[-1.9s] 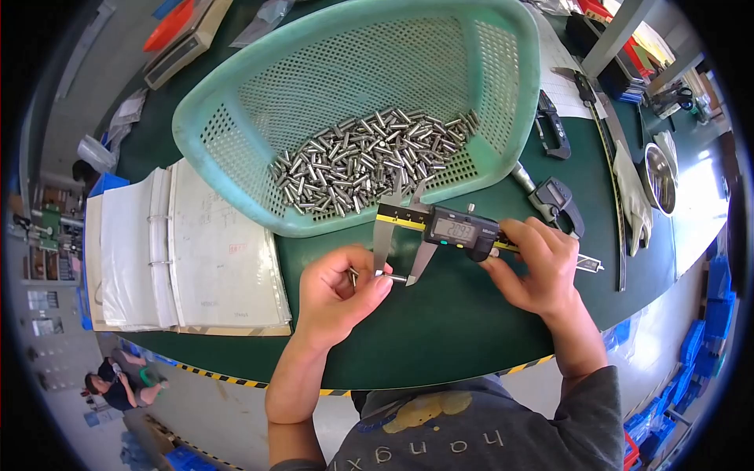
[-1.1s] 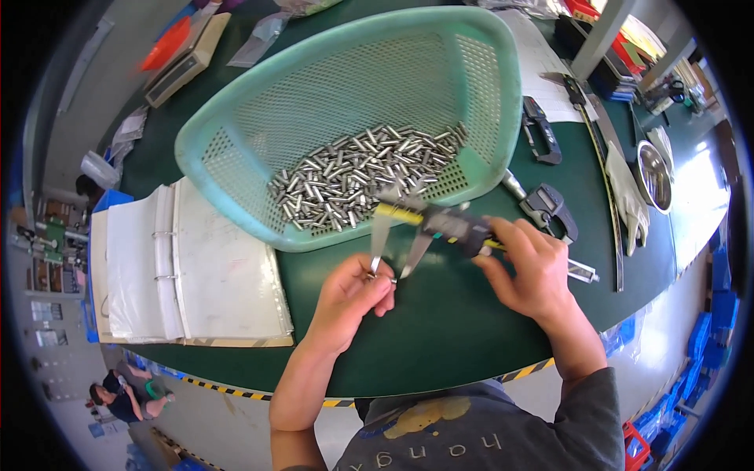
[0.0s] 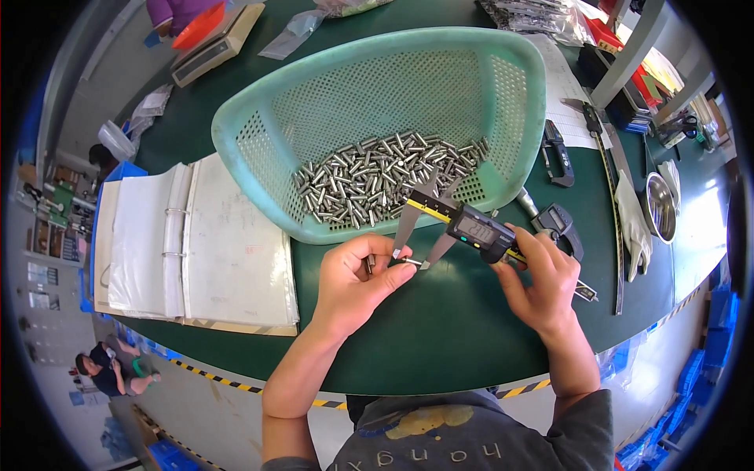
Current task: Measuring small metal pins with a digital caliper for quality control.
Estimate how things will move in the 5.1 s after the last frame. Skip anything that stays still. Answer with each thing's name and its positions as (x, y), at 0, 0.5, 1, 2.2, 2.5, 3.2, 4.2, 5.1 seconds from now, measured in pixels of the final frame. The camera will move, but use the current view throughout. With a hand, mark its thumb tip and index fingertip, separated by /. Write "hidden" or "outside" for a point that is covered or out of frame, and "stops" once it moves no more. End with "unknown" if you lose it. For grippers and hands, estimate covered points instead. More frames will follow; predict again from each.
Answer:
digital caliper with black and yellow scale: (483, 234) (483, 241) (471, 244) (509, 215) (510, 215) (479, 250) (476, 243) (504, 216)
left hand: (415, 268)/(404, 254) (412, 276)/(406, 262) (401, 282)/(390, 274) (377, 163)/(382, 158) (381, 175)/(382, 171) (400, 285)/(395, 268) (394, 275)/(387, 267) (389, 208)/(383, 197)
right hand: (497, 263)/(512, 226) (494, 268)/(514, 243) (485, 272)/(511, 253) (513, 249)/(535, 225) (513, 249)/(534, 220) (496, 273)/(507, 235) (492, 266)/(508, 239) (511, 248)/(532, 219)

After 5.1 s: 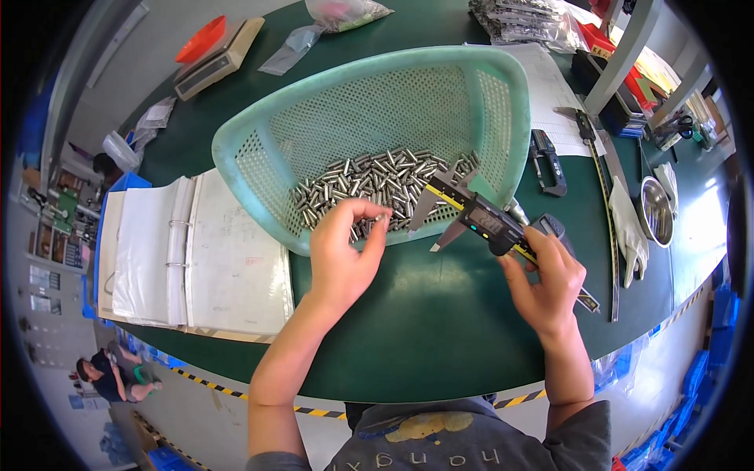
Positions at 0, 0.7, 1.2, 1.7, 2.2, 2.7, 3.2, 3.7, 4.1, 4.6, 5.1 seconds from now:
digital caliper with black and yellow scale: (495, 226) (468, 258) (469, 257) (462, 255) (465, 257) (459, 259) (472, 245) (450, 271) (453, 271) (468, 258) (481, 251)
small steel pin: (381, 218) (398, 284) (401, 289) (396, 288) (399, 293) (393, 294) hidden hidden hidden hidden hidden
left hand: (382, 220)/(376, 210) (398, 288)/(370, 226) (395, 295)/(376, 236) (391, 295)/(387, 281) (390, 298)/(387, 287) (390, 303)/(382, 286) (371, 232)/(357, 202) (395, 266)/(387, 254) (401, 271)/(386, 261) (406, 273)/(389, 264) (354, 243)/(352, 234)
right hand: (502, 257)/(522, 228) (483, 280)/(498, 247) (482, 281)/(505, 263) (476, 283)/(500, 262) (479, 283)/(501, 258) (476, 284)/(499, 264) (484, 274)/(502, 244) (465, 293)/(494, 278) (470, 290)/(501, 273) (487, 276)/(517, 259) (496, 274)/(520, 250)

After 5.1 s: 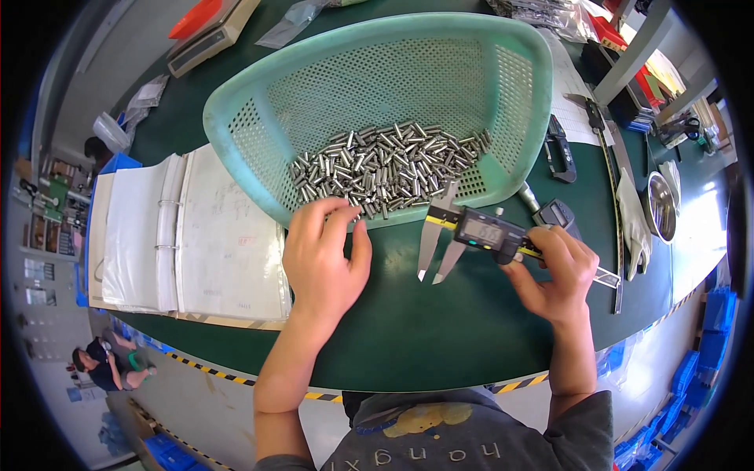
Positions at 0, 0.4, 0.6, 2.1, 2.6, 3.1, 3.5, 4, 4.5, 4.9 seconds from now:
digital caliper with black and yellow scale: (491, 235) (470, 243) (471, 239) (496, 217) (489, 221) (488, 222) (476, 236) (479, 266) (500, 278) (487, 290)
left hand: (356, 223)/(355, 213) (375, 193)/(369, 180) (375, 191)/(369, 180) (371, 279)/(370, 269) (358, 278)/(364, 273) (365, 196)/(366, 190) (235, 180)/(230, 182) (282, 125)/(285, 122) (357, 132)/(364, 122) (351, 145)/(370, 140)
right hand: (506, 259)/(531, 236) (488, 264)/(525, 253) (489, 262)/(524, 250) (508, 242)/(534, 231) (504, 246)/(531, 233) (503, 248)/(532, 235) (491, 261)/(518, 242) (482, 290)/(501, 276) (493, 299)/(522, 284) (479, 306)/(507, 292)

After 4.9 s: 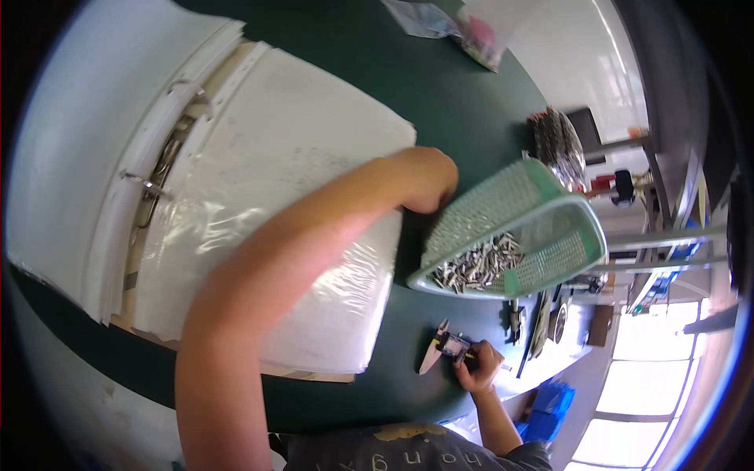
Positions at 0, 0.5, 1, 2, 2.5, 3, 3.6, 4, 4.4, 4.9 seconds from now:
digital caliper with black and yellow scale: (457, 349) (424, 343) (427, 368) (478, 334) (495, 349) (492, 325) (483, 325) (480, 325) (476, 327) (472, 324)
small steel pin: hidden hidden hidden (426, 310) (440, 340) (448, 342) (447, 342) (447, 345) (446, 351) (438, 349)
left hand: (426, 195)/(439, 200) (528, 238)/(545, 241) (465, 262)/(479, 259) (422, 317)/(422, 307) (435, 345)/(439, 335) (443, 348)/(444, 337) (444, 347)/(441, 337) (444, 349)/(440, 338) (442, 357)/(440, 344) (434, 353)/(430, 343)
right hand: (452, 360)/(469, 353) (432, 356)/(452, 344) (431, 375)/(451, 361) (472, 350)/(507, 342) (486, 350)/(515, 332) (483, 341)/(504, 316) (479, 341)/(500, 317) (479, 342)/(495, 326) (477, 345)/(493, 333) (474, 343)/(490, 322)

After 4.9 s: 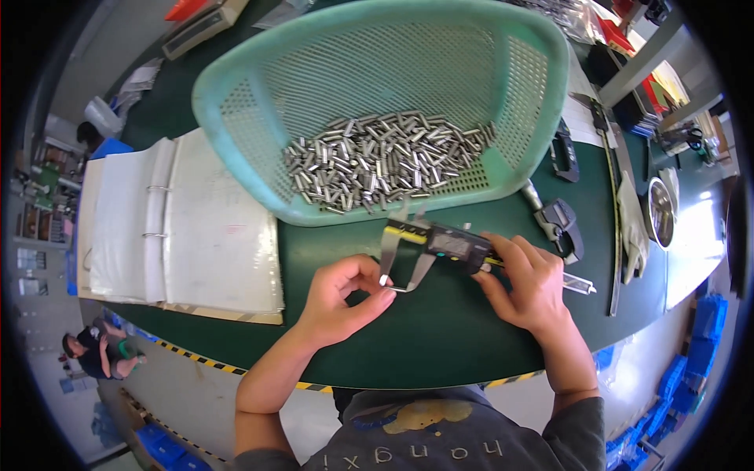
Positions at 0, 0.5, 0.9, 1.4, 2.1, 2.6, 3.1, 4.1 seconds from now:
digital caliper with black and yellow scale: (461, 248) (450, 260) (450, 266) (477, 240) (470, 246) (467, 246) (463, 251) (447, 273)
small steel pin: hidden hidden hidden (377, 230) (400, 280) (399, 282) (396, 289) hidden
left hand: (390, 294)/(383, 282) (370, 145)/(375, 136) (412, 157)/(412, 151) (373, 232)/(376, 219) (396, 286)/(358, 201) (394, 290)/(359, 205) (392, 300)/(386, 258) (411, 173)/(409, 155)
right hand: (478, 275)/(490, 239) (470, 285)/(484, 242) (470, 292)/(486, 248) (487, 272)/(505, 232) (483, 272)/(495, 235) (481, 274)/(497, 245) (476, 278)/(500, 256) (472, 294)/(487, 255)

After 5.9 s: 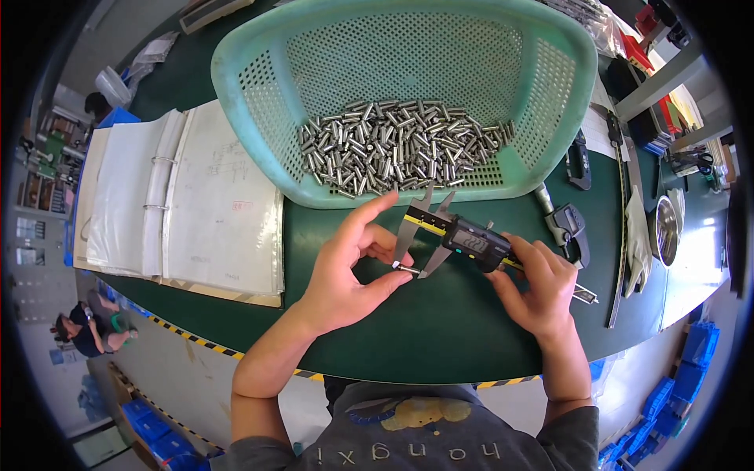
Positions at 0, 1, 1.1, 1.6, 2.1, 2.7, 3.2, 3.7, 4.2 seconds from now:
left hand: (408, 276)/(393, 193) (395, 285)/(392, 241) (395, 283)/(390, 261) unknown
right hand: (490, 272)/(508, 236) (485, 273)/(511, 255) (485, 273)/(511, 254) (485, 273)/(509, 245) (481, 276)/(512, 253) (494, 268)/(512, 233) (494, 268)/(514, 239) (493, 268)/(519, 248) (488, 272)/(517, 254)

